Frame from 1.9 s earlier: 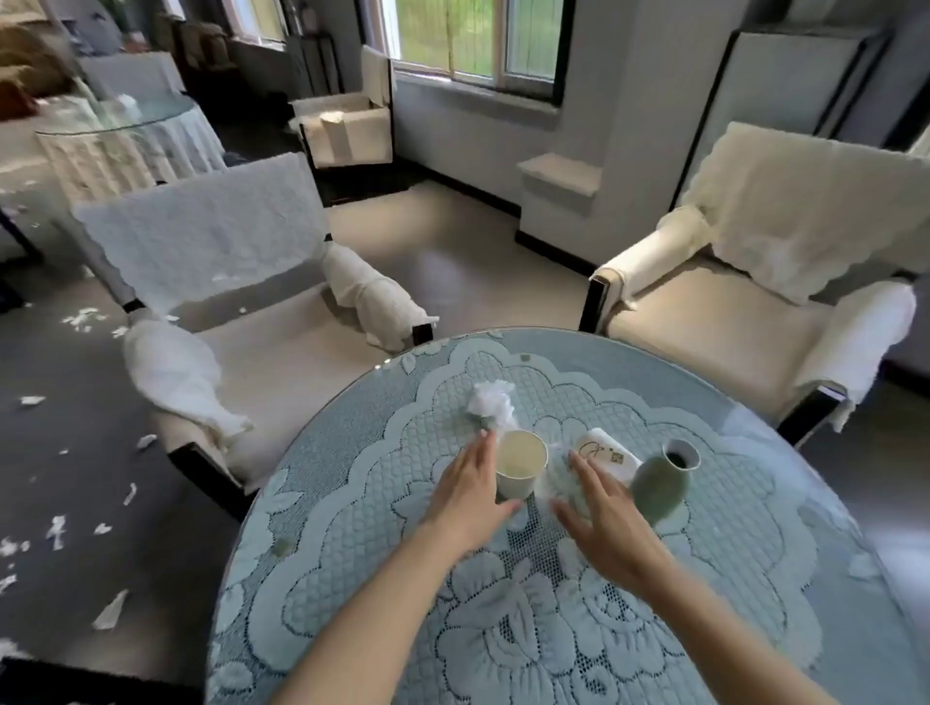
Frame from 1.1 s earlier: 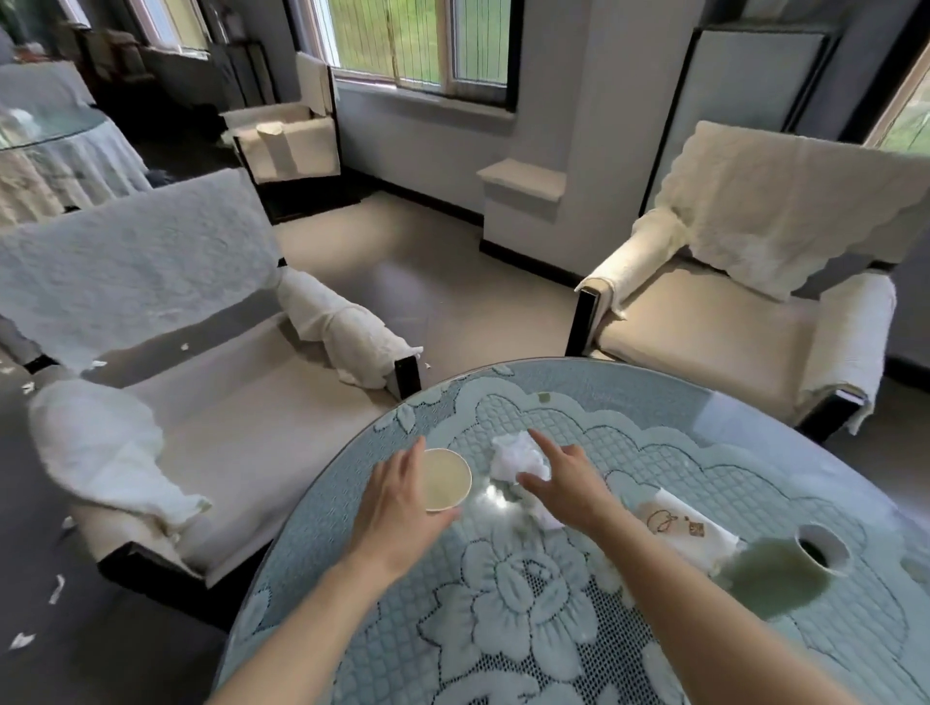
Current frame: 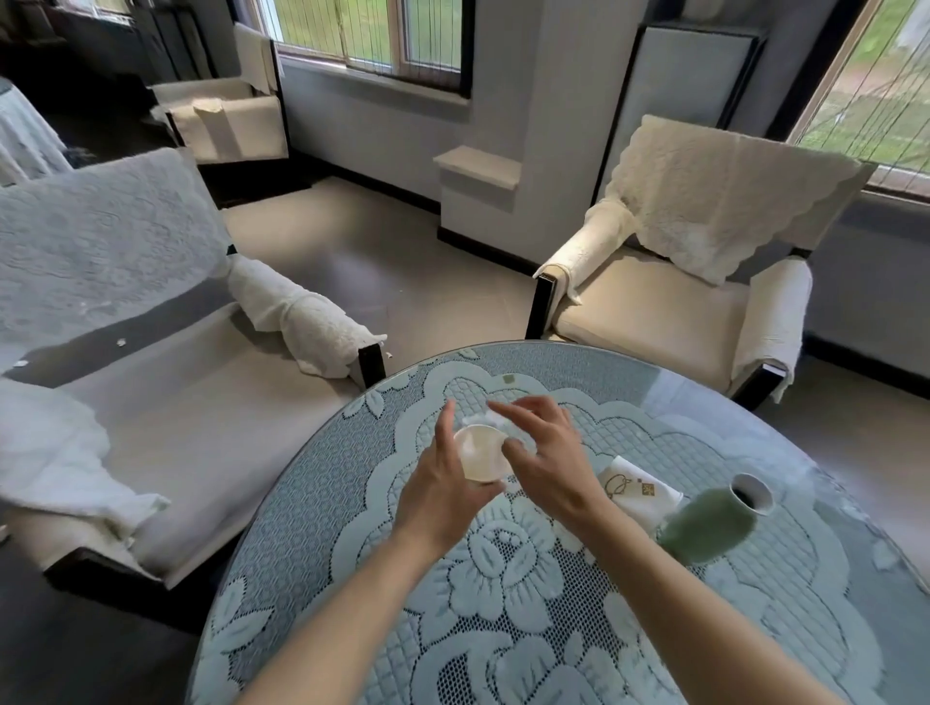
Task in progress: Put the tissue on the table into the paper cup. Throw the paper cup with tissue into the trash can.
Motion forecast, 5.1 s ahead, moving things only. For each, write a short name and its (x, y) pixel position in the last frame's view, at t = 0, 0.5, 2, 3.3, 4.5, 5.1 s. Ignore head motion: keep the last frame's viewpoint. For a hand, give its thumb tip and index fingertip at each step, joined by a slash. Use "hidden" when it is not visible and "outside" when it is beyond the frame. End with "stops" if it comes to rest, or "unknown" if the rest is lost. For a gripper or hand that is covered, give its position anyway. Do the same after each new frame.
white paper cup: (480, 454) (412, 456) (472, 477) (423, 464) outside outside
crumpled white tissue: (481, 456) (410, 457) (470, 476) (420, 464) outside outside
small white tissue piece: hidden (484, 420) (474, 463) (418, 450) hidden hidden
flattened paper cup with logo: (639, 493) (639, 493) (639, 493) (527, 457) outside outside
left hand: (508, 477)/(445, 395) (438, 476)/(378, 407) (493, 503)/(433, 422) (449, 484)/(384, 413) outside outside
right hand: (498, 432)/(483, 397) (476, 424)/(496, 403) (553, 484)/(559, 452) (499, 449)/(530, 423) outside outside

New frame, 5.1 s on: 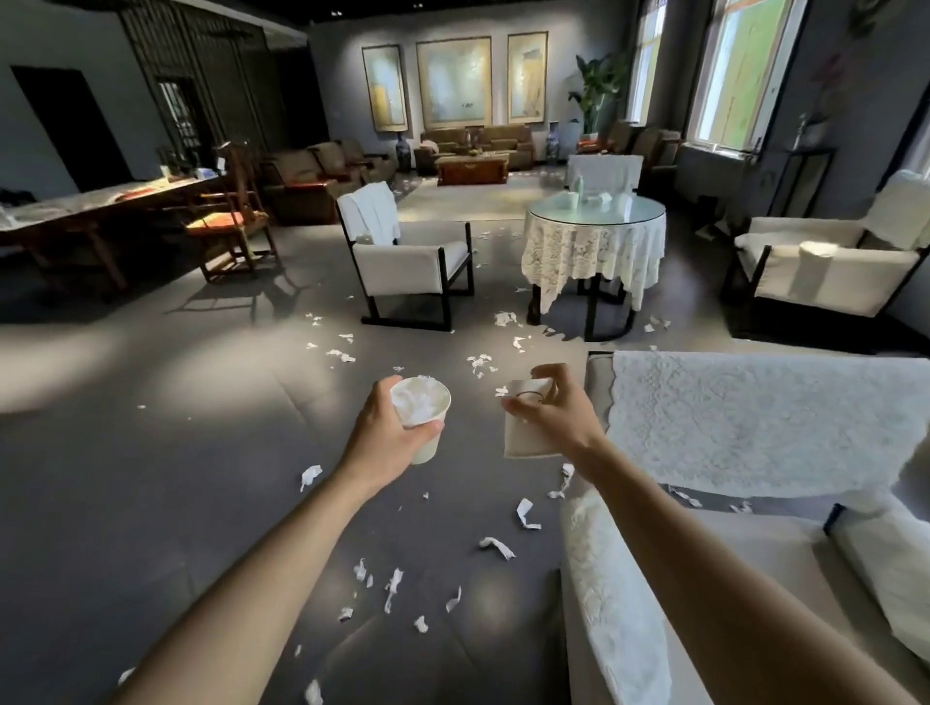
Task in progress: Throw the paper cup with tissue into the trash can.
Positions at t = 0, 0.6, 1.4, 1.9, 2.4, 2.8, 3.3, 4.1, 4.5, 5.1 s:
white paper cup: (420, 410) (430, 269) (573, 208) (674, 182) (719, 165) (728, 158) (726, 147) (713, 137) (714, 139) (708, 167)
crumpled white tissue: (417, 403) (429, 269) (572, 208) (674, 181) (719, 164) (728, 156) (726, 146) (712, 136) (714, 138) (708, 167)
flattened paper cup with logo: (529, 420) (469, 255) (591, 206) (691, 178) (741, 157) (749, 149) (748, 140) (726, 130) (724, 136) (717, 165)
left hand: (438, 417)/(400, 373) (439, 276)/(424, 255) (577, 211)/(573, 200) (676, 186)/(674, 175) (724, 168)/(717, 159) (732, 159)/(725, 153) (728, 149)/(723, 141) (716, 137)/(711, 132) (716, 139)/(712, 136) (710, 167)/(707, 166)
right hand: (501, 400)/(529, 372) (459, 272)/(481, 258) (591, 212)/(606, 206) (690, 183)/(706, 176) (737, 164)/(747, 157) (746, 153)/(756, 149) (744, 144)/(753, 140) (723, 133)/(730, 130) (722, 138)/(728, 137) (715, 166)/(720, 166)

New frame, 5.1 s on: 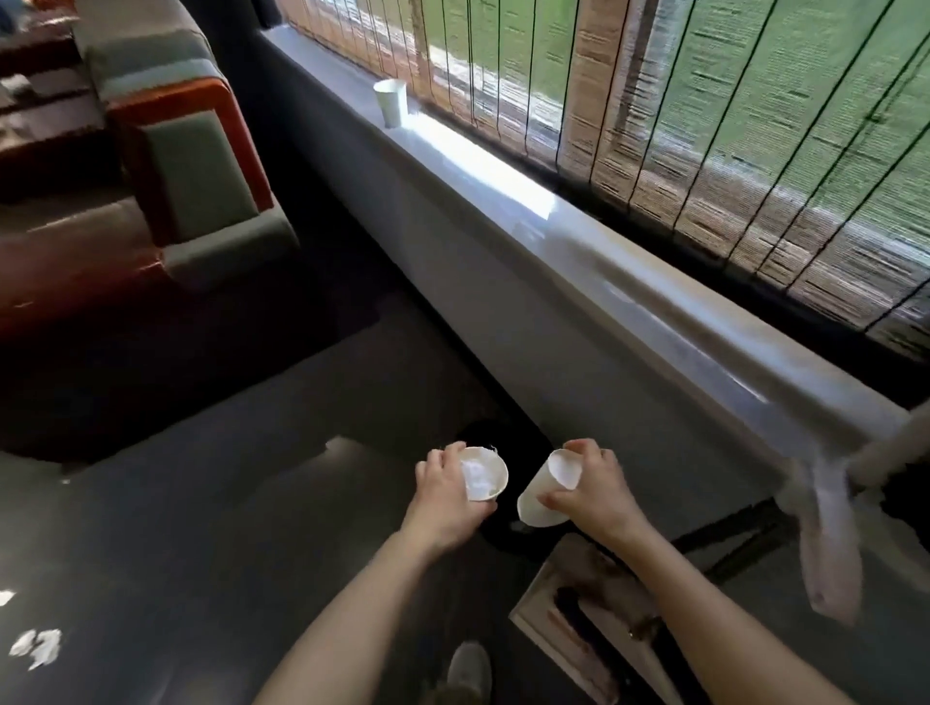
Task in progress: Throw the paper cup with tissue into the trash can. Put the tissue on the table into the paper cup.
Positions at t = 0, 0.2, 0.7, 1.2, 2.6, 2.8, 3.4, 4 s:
white paper cup: (481, 474) (481, 451) hidden hidden hidden hidden hidden hidden
crumpled white tissue: (477, 477) (479, 453) hidden hidden hidden hidden hidden hidden
flattened paper cup with logo: (549, 488) (529, 462) hidden hidden hidden hidden hidden hidden
left hand: (498, 497)/(459, 439) (492, 463)/(463, 425) (486, 450)/(467, 412) (286, 288)/(260, 247) unknown
right hand: (539, 492)/(563, 444) (524, 465)/(543, 432) (512, 454)/(532, 423) (327, 261)/(331, 212) unknown

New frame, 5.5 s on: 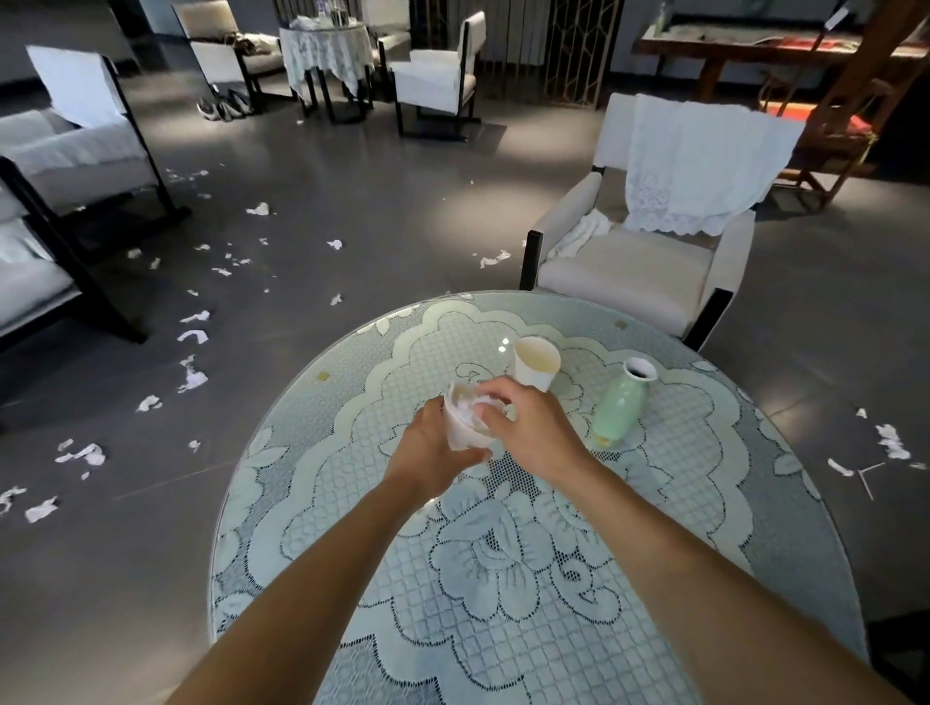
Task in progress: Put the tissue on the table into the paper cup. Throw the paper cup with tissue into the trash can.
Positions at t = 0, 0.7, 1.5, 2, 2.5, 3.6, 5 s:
squashed white paper cup: (468, 422) (429, 377) (628, 335) hidden hidden hidden hidden
crumpled white tissue: (474, 407) (429, 372) (630, 327) hidden hidden hidden hidden
white paper cup with green print: (535, 365) (530, 364) (698, 340) hidden hidden hidden hidden
left hand: (490, 452)/(453, 402) (440, 397)/(409, 351) (649, 376)/(637, 309) unknown
right hand: (477, 400)/(474, 389) (501, 365)/(546, 323) (690, 340)/(733, 293) unknown

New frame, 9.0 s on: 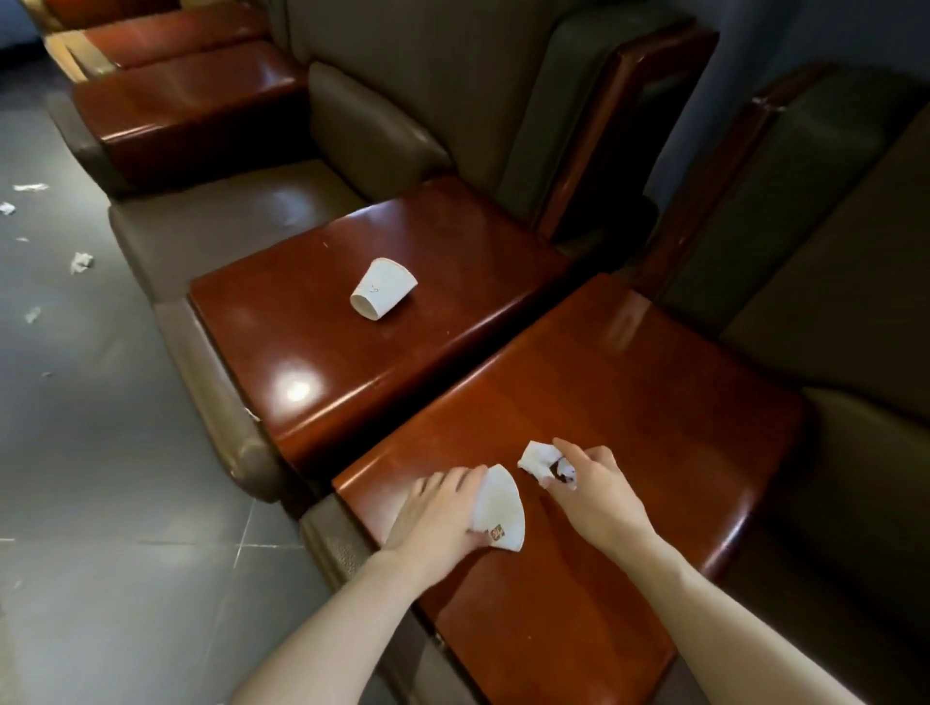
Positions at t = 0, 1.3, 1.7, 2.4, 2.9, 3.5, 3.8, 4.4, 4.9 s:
flattened paper cup with logo: (497, 509) (376, 387) (295, 320) (269, 284) (480, 202) hidden hidden hidden hidden
stained crumpled tissue: (546, 464) (378, 356) (307, 312) (282, 279) (504, 190) hidden hidden hidden hidden
white paper cup with gold logo: (382, 288) (382, 288) (382, 288) (375, 260) (609, 103) hidden hidden hidden hidden
left hand: (493, 526)/(488, 450) (405, 407)/(326, 331) (318, 337)/(290, 291) (280, 296)/(269, 259) (494, 224)/(497, 151) unknown
right hand: (545, 470)/(556, 430) (386, 354)/(387, 355) (313, 279)/(298, 258) (355, 279)/(391, 240) (551, 116)/(665, 32) unknown

